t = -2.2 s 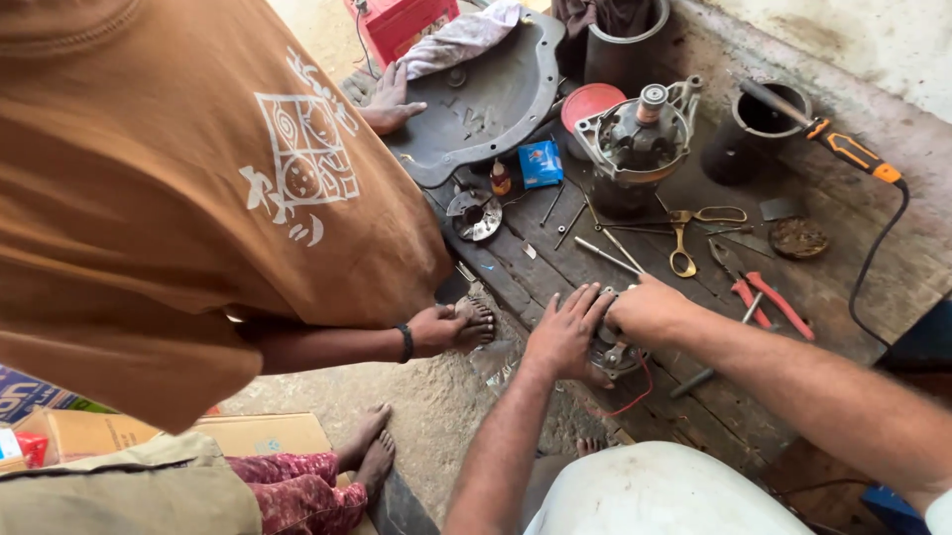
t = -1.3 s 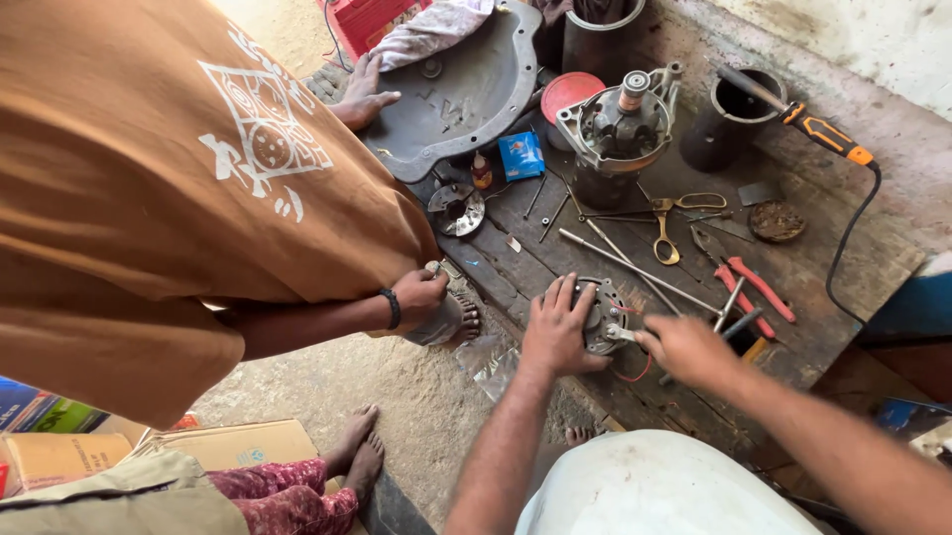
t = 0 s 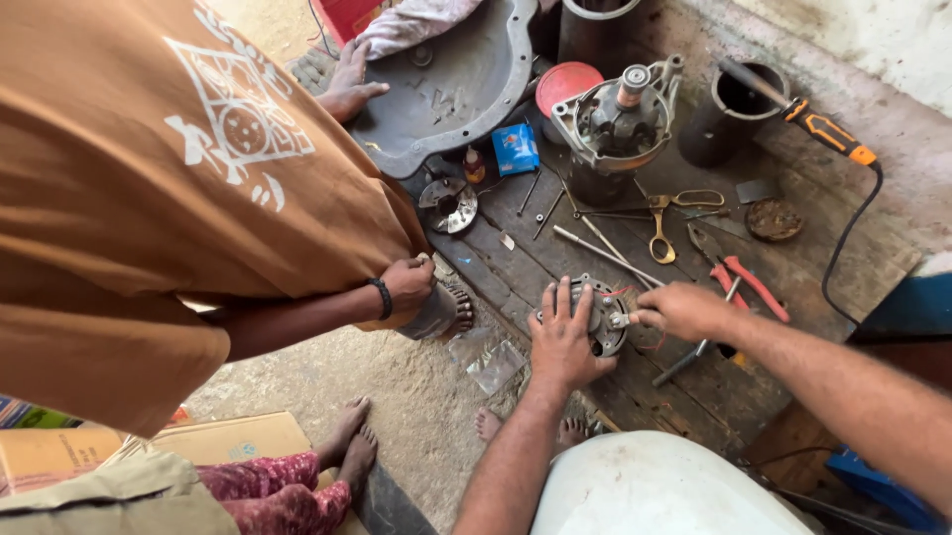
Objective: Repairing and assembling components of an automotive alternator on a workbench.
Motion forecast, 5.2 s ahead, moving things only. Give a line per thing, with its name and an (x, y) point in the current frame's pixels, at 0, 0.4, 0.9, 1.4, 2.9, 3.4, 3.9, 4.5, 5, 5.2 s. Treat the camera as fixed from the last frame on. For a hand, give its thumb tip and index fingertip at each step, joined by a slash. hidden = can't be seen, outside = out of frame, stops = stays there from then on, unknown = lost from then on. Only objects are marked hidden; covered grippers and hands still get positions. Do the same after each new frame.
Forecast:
small steel spanner: (625, 320) (628, 325) (626, 296) (623, 287) (627, 312) (626, 308) (626, 307) (625, 304) (626, 305) (631, 308)
right hand: (633, 317)/(644, 316) (634, 325)/(640, 340) (628, 303)/(631, 290) (621, 306)/(626, 283) (633, 330)/(652, 321) (630, 329)/(652, 326) (632, 334)/(651, 330) (630, 335)/(651, 335) (629, 336)/(648, 337) (626, 338)/(648, 343)

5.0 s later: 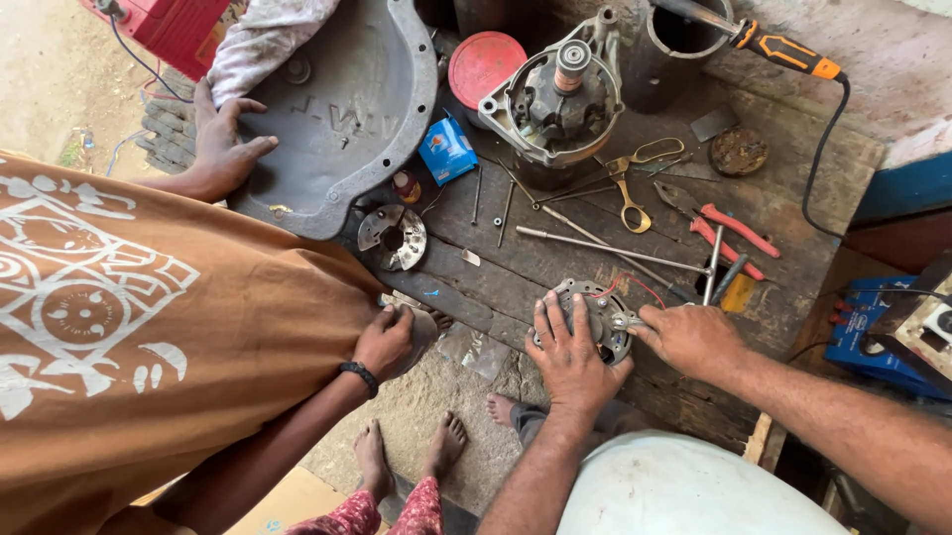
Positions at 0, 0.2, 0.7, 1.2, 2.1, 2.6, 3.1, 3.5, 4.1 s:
alternator rear housing with stator and red wire: (595, 322) (600, 320) (589, 335) (589, 335) (586, 352) (574, 349) (575, 345) (576, 348) (570, 354)
small steel spanner: (629, 321) (636, 324) (710, 283) (682, 261) (682, 261) (627, 275) (586, 267) (559, 262) (516, 253)
silver T-handle socket wrench: (613, 251) (613, 251) (613, 251) (613, 251) (613, 251) (587, 266) (530, 255) (475, 256) (504, 290)
T-handle socket wrench with dark handle: (595, 241) (595, 241) (595, 241) (595, 241) (595, 241) (582, 253) (562, 256) (489, 254) (504, 269)
red-handled pliers: (711, 223) (711, 223) (711, 223) (711, 223) (711, 223) (711, 223) (711, 223) (711, 223) (695, 246)
left hand: (625, 359)/(576, 295) (630, 357)/(579, 293) (632, 379)/(575, 320) (523, 462)/(481, 452) (539, 357)/(516, 349) (532, 356)/(521, 348) (535, 359)/(524, 349) (536, 369)/(521, 355) (556, 371)/(516, 350)
right hand: (634, 331)/(653, 325) (631, 334)/(654, 331) (703, 289)/(705, 280) (657, 278)/(657, 246) (675, 334)/(681, 283) (649, 309)/(641, 272) (599, 272)/(579, 254) (540, 260)/(522, 248) (693, 293)/(718, 244)

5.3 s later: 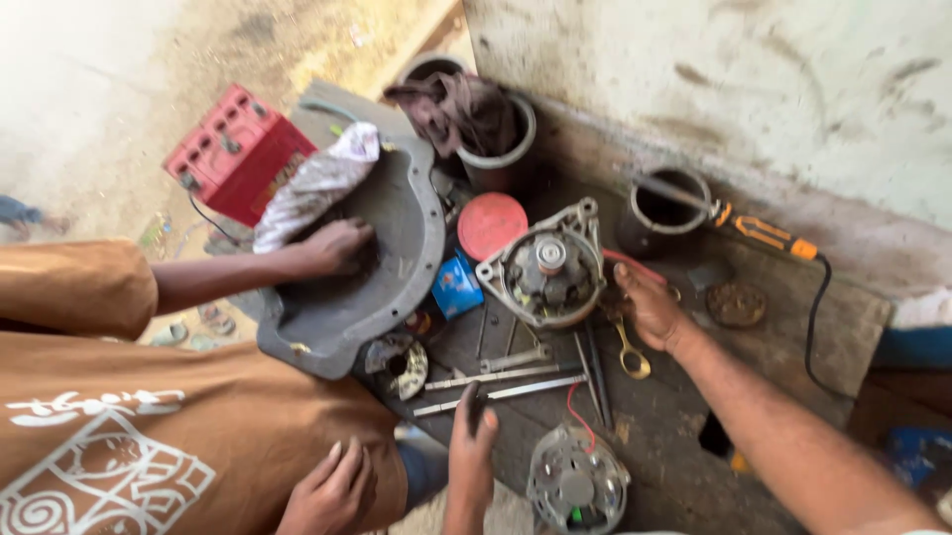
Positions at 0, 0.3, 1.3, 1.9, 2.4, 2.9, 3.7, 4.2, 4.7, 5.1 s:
alternator rear housing with stator and red wire: (577, 481) (577, 481) (577, 481) (577, 481) (577, 481) (577, 481) outside outside outside outside
alternator front housing with rotor: (549, 270) (562, 287) (752, 469) (764, 471) stops
left hand: (452, 405)/(451, 383) (484, 282)/(517, 273) (678, 397)/(707, 406) (663, 497)/(627, 447) unknown
right hand: (621, 268)/(594, 265) (610, 239)/(562, 263) (825, 440)/(750, 421) (867, 520)/(793, 492) outside/(792, 533) outside outside outside outside outside

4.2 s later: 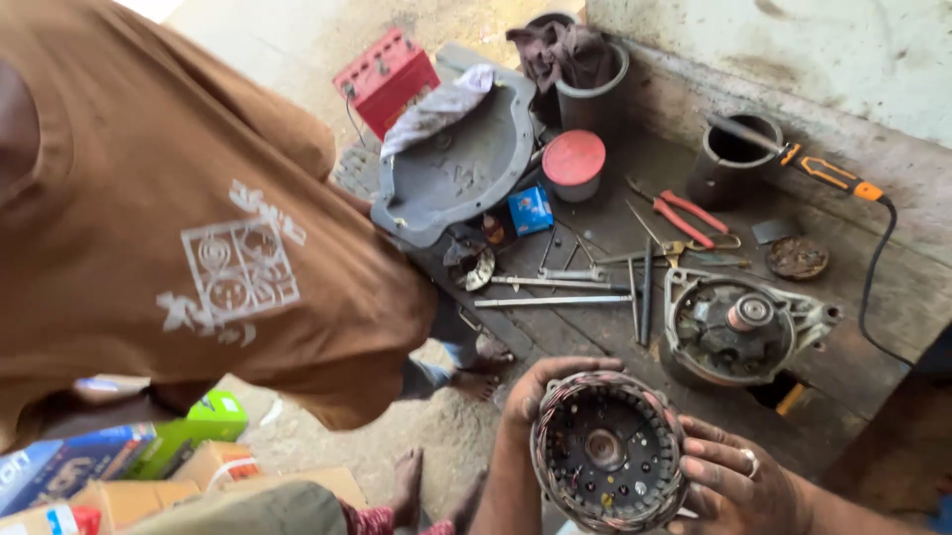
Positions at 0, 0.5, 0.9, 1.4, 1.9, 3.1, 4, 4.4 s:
alternator rear housing with stator and red wire: (607, 450) (601, 428) (595, 429) (599, 426) (603, 420) (600, 431) (600, 427) (617, 410)
left hand: (511, 386)/(595, 343) (542, 358)/(615, 356) (562, 350)/(617, 364) (591, 341)/(632, 354) (589, 348)/(625, 354) (539, 436)/(613, 401) (540, 414)/(616, 390) (530, 393)/(604, 372)
right hand: (669, 512)/(678, 475) (667, 491)/(661, 484) (654, 486)/(639, 417) (641, 501)/(645, 380) (646, 495)/(621, 387) (625, 516)/(612, 357) (602, 516)/(597, 374) outside/(631, 402)

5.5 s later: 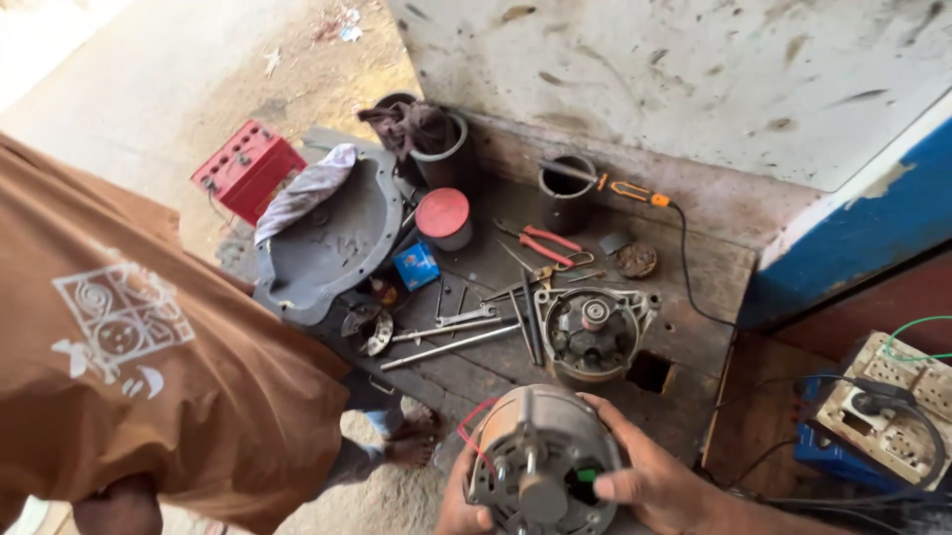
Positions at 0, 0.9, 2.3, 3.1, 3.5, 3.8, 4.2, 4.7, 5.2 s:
alternator rear housing with stator and red wire: (543, 461) (670, 211) (713, 309) (848, 457) (746, 386) (672, 339) (613, 322) (609, 312) (610, 321)
alternator front housing with rotor: (592, 330) (592, 330) (592, 330) (601, 333) (605, 338) (617, 393) stops
left hand: (492, 511)/(506, 415) (590, 220)/(605, 187) (538, 280)/(542, 244) (586, 354)/(541, 296) (583, 334)/(550, 288) (585, 336)/(584, 301) (557, 318)/(568, 320) (555, 315)/(563, 316) (560, 312)/(573, 317)
right hand: (609, 472)/(566, 399) (772, 192)/(686, 183) (788, 341)/(763, 302) (946, 526)/(897, 455) (838, 425)/(792, 376) (750, 369)/(713, 351) (687, 323)/(651, 323) (672, 307)/(643, 316) (672, 324)/(650, 319)

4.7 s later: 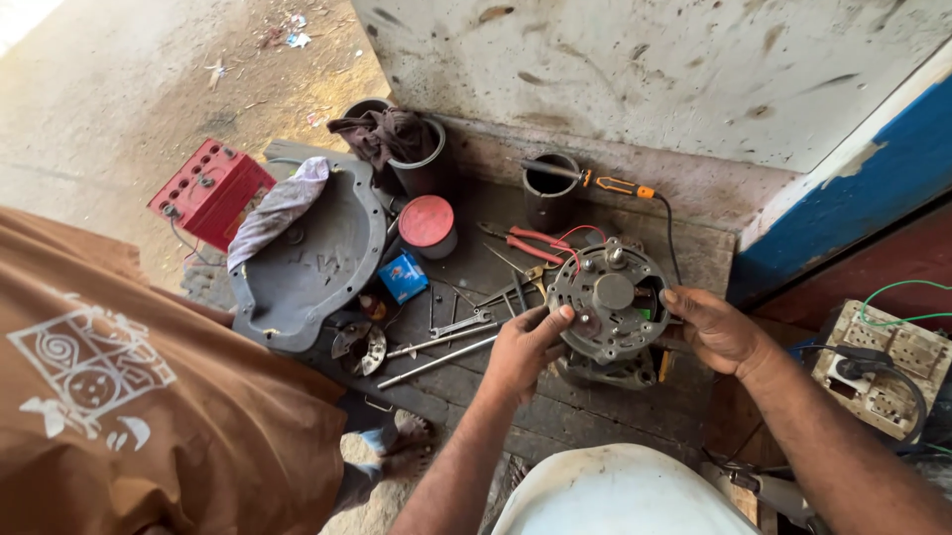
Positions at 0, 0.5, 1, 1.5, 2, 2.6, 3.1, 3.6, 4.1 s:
alternator rear housing with stator and red wire: (611, 302) (612, 310) stops
right hand: (672, 292)/(641, 302) (672, 308)/(648, 305) (670, 317)/(651, 313) (672, 308)/(649, 317) (666, 303)/(644, 311) (666, 300)/(645, 310) stops

